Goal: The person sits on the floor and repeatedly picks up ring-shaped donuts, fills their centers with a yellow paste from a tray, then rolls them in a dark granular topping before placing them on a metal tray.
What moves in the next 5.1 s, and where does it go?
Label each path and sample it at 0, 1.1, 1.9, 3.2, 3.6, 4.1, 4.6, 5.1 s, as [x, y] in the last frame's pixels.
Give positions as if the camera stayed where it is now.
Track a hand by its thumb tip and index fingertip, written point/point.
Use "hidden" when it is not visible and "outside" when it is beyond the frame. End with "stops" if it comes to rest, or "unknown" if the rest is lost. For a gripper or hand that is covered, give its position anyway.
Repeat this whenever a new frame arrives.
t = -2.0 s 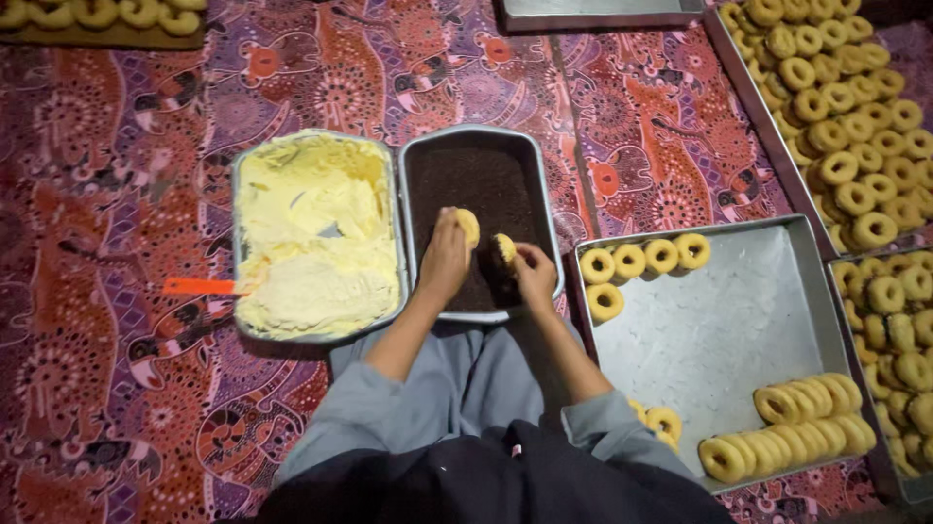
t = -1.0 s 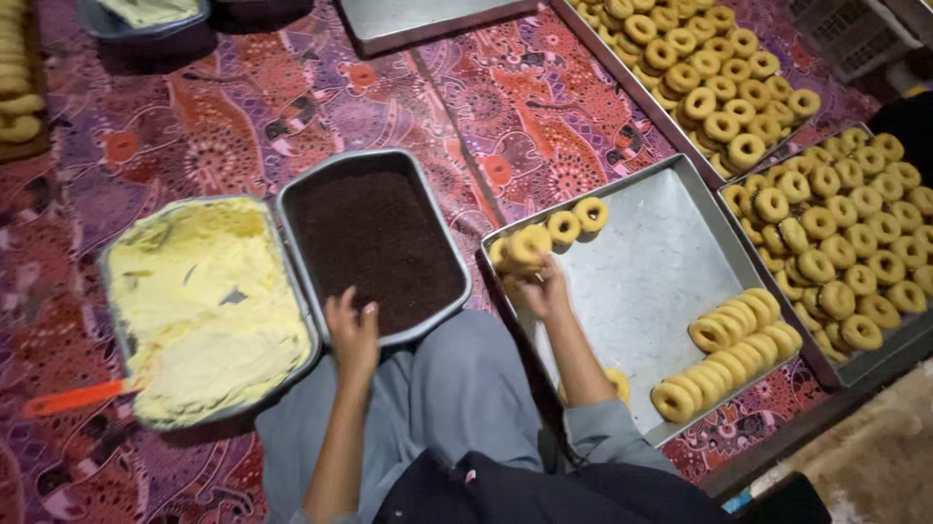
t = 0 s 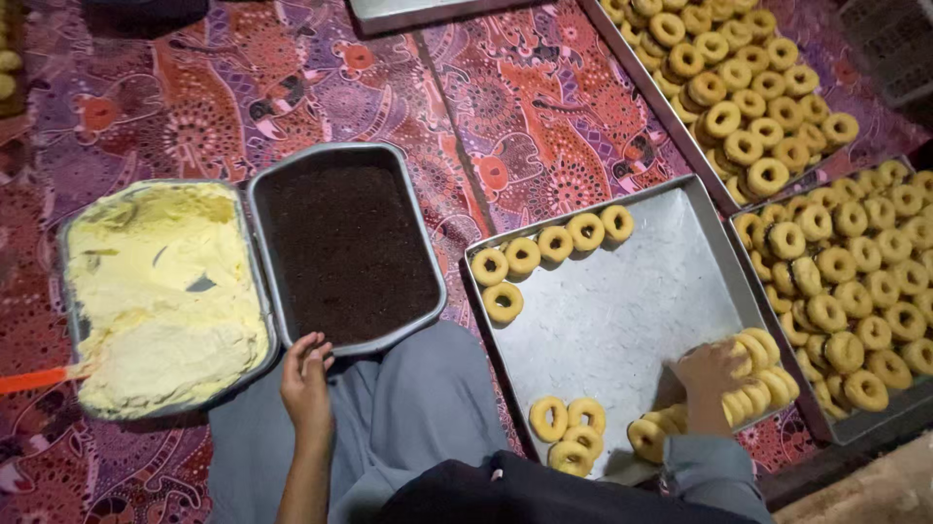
yellow ring donut: hidden [204, 432] [129, 388] [166, 390] [378, 263] [328, 267] [543, 284] [521, 283]
yellow ring donut: hidden [186, 449] [170, 428] [176, 413] [304, 256] [324, 285] [542, 298] hidden
left hand: [313, 351]/[314, 335] [158, 457]/[181, 413] [112, 445]/[149, 414] [139, 428]/[170, 388] [312, 273]/[306, 260] [308, 279]/[329, 263] [338, 300]/[330, 286] [346, 323]/[340, 309]
right hand: [660, 352]/[703, 330] [194, 439]/[184, 424] [140, 424]/[123, 411] [189, 410]/[182, 393] [393, 260]/[389, 253] [330, 282]/[333, 252] [546, 288]/[561, 290] [648, 310]/[705, 297]

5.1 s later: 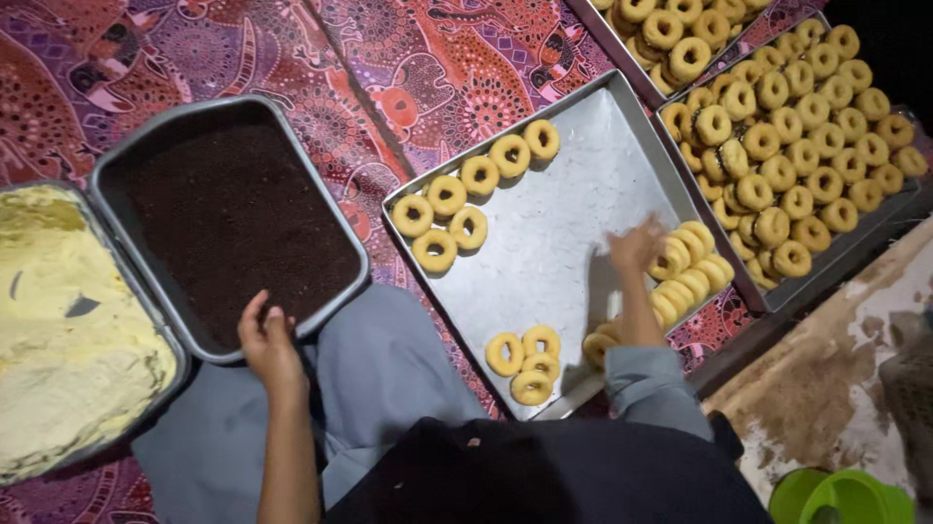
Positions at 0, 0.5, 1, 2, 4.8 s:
yellow ring donut: [665, 259] [555, 260] [192, 422] outside [585, 111]
yellow ring donut: [678, 252] [565, 262] [210, 430] [89, 475] [579, 124]
left hand: [275, 309]/[264, 294] [380, 313]/[383, 299] [177, 414]/[208, 381] [62, 484]/[82, 437] unknown
right hand: [602, 230]/[658, 207] [538, 269]/[558, 239] [201, 425]/[178, 405] [43, 503]/outside [592, 108]/[596, 109]

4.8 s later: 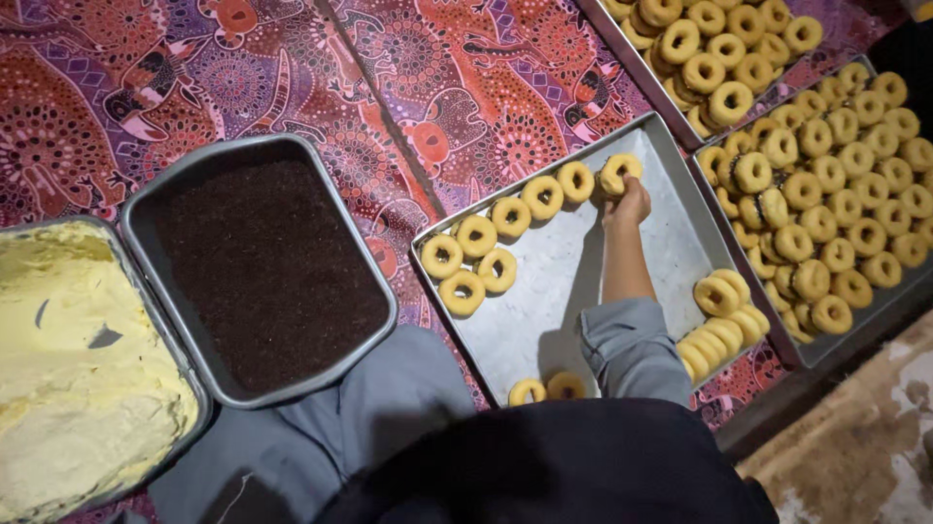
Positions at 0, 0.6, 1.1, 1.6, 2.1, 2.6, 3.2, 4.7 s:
yellow ring donut: [716, 295] [643, 280] [571, 264] [216, 480] [16, 461] [52, 466] [102, 431] [601, 216]
yellow ring donut: [733, 287] [654, 279] [579, 272] [231, 472] [124, 488] [137, 469] [117, 466] [595, 230]
right hand: [629, 170]/[632, 171] [662, 228]/[708, 219] [562, 282]/[589, 251] [176, 522]/[168, 482] outside outside/[16, 519] [105, 498]/[62, 496] [615, 226]/[610, 221]

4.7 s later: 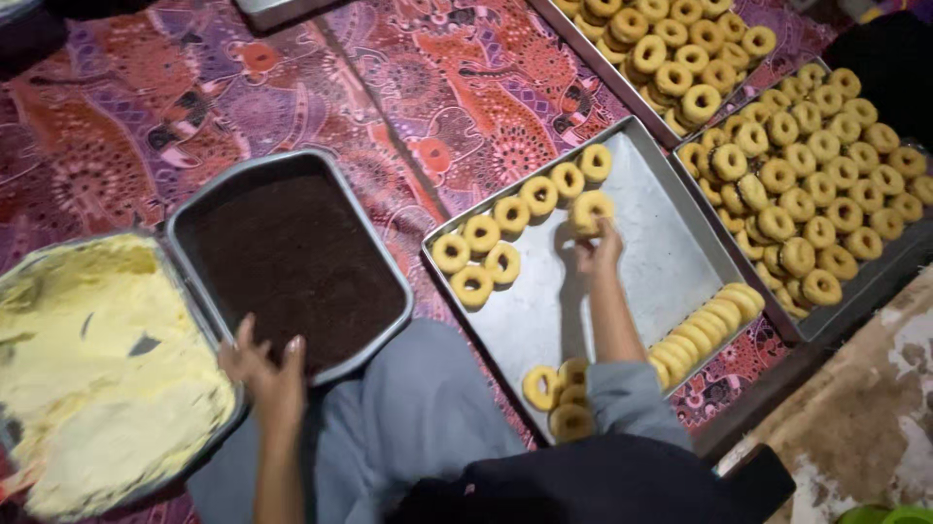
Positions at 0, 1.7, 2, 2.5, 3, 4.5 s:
yellow ring donut: [592, 211] [616, 153] stops
yellow ring donut: hidden [720, 279] [720, 279] [647, 291] [345, 463] outside
yellow ring donut: hidden [752, 314] [718, 309] [656, 302] [314, 467] outside
left hand: [297, 345]/[246, 323] [285, 446]/[269, 422] [284, 445]/[268, 423] [360, 430]/[350, 415] [312, 450]/[306, 440] outside/[93, 491]
right hand: [604, 215]/[600, 213] [692, 303]/[699, 293] [710, 281]/[768, 270] [652, 286]/[668, 269] [345, 473]/[332, 442] outside

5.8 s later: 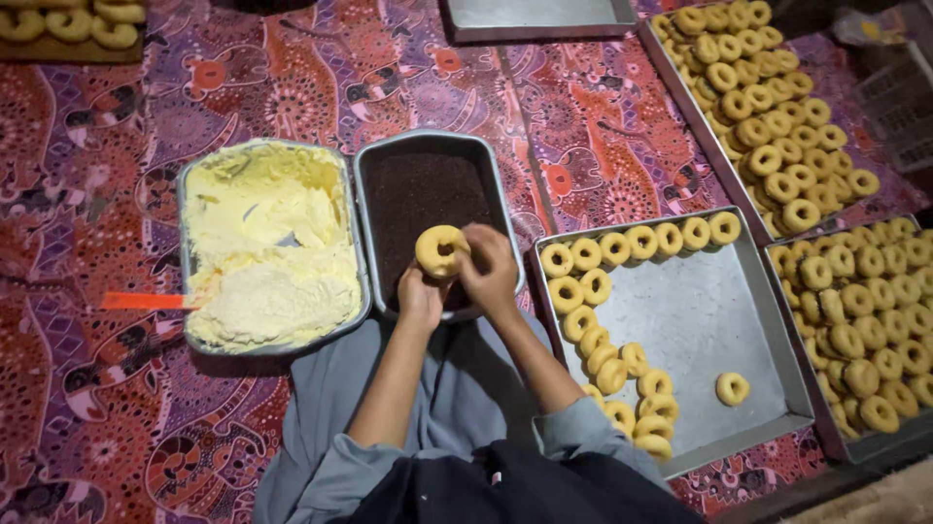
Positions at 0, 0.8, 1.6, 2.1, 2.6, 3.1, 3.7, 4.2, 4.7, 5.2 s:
yellow ring donut: [442, 247] [624, 292] [614, 273] stops
yellow ring donut: [732, 387] [732, 387] [691, 372] [628, 365] [631, 363] [457, 353] [241, 381] [207, 337] [238, 301] [369, 277]
yellow ring donut: hidden hidden hidden hidden hidden [454, 376] [253, 388] [234, 364] [236, 357] [351, 305]
left hand: [420, 254]/[434, 243] [478, 281]/[456, 249] [444, 371]/[425, 342] [402, 416]/[381, 392] [433, 438]/[423, 415] [429, 353]/[435, 342] [211, 375]/[250, 354] [203, 372]/[225, 348] [202, 378]/[225, 349] [325, 310]/[341, 293]
right hand: [459, 252]/[467, 228] [624, 283]/[646, 288] [684, 372]/[705, 365] [613, 409]/[620, 373] [608, 393]/[625, 356] [472, 371]/[455, 341] [258, 404]/[239, 376] [231, 357]/[216, 338] [240, 344]/[232, 324] [385, 285]/[384, 271]

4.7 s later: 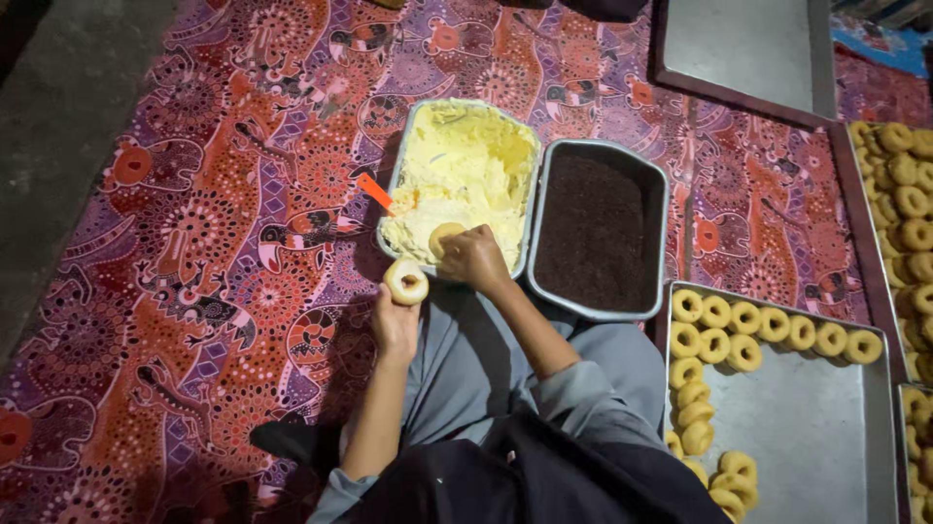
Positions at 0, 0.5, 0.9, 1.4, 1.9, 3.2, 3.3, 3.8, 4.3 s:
yellow ring donut: [448, 239] [554, 265] [626, 276] [615, 262] [804, 377] [767, 362] stops
yellow ring donut: [407, 282] [512, 281] [579, 261] [598, 274] [786, 387] hidden hidden hidden hidden
yellow ring donut: hidden hidden hidden hidden hidden [482, 320] [456, 289] [425, 253] [451, 250]
yellow ring donut: hidden hidden hidden hidden hidden [461, 330] [432, 317] [408, 301] [410, 294]
left hand: [379, 287]/[399, 272] [494, 276]/[505, 267] [577, 262]/[576, 257] [580, 263]/[592, 261] [586, 286]/[577, 266] [445, 305]/[471, 301] [412, 308]/[434, 295] [379, 295]/[401, 283] [390, 298]/[404, 278]
right hand: [434, 274]/[435, 255] [558, 277]/[562, 265] [631, 280]/[623, 270] [637, 273]/[642, 259] [804, 382]/[800, 382] [489, 359]/[486, 331] [455, 313]/[459, 306] [430, 277]/[425, 263] [438, 277]/[436, 264]

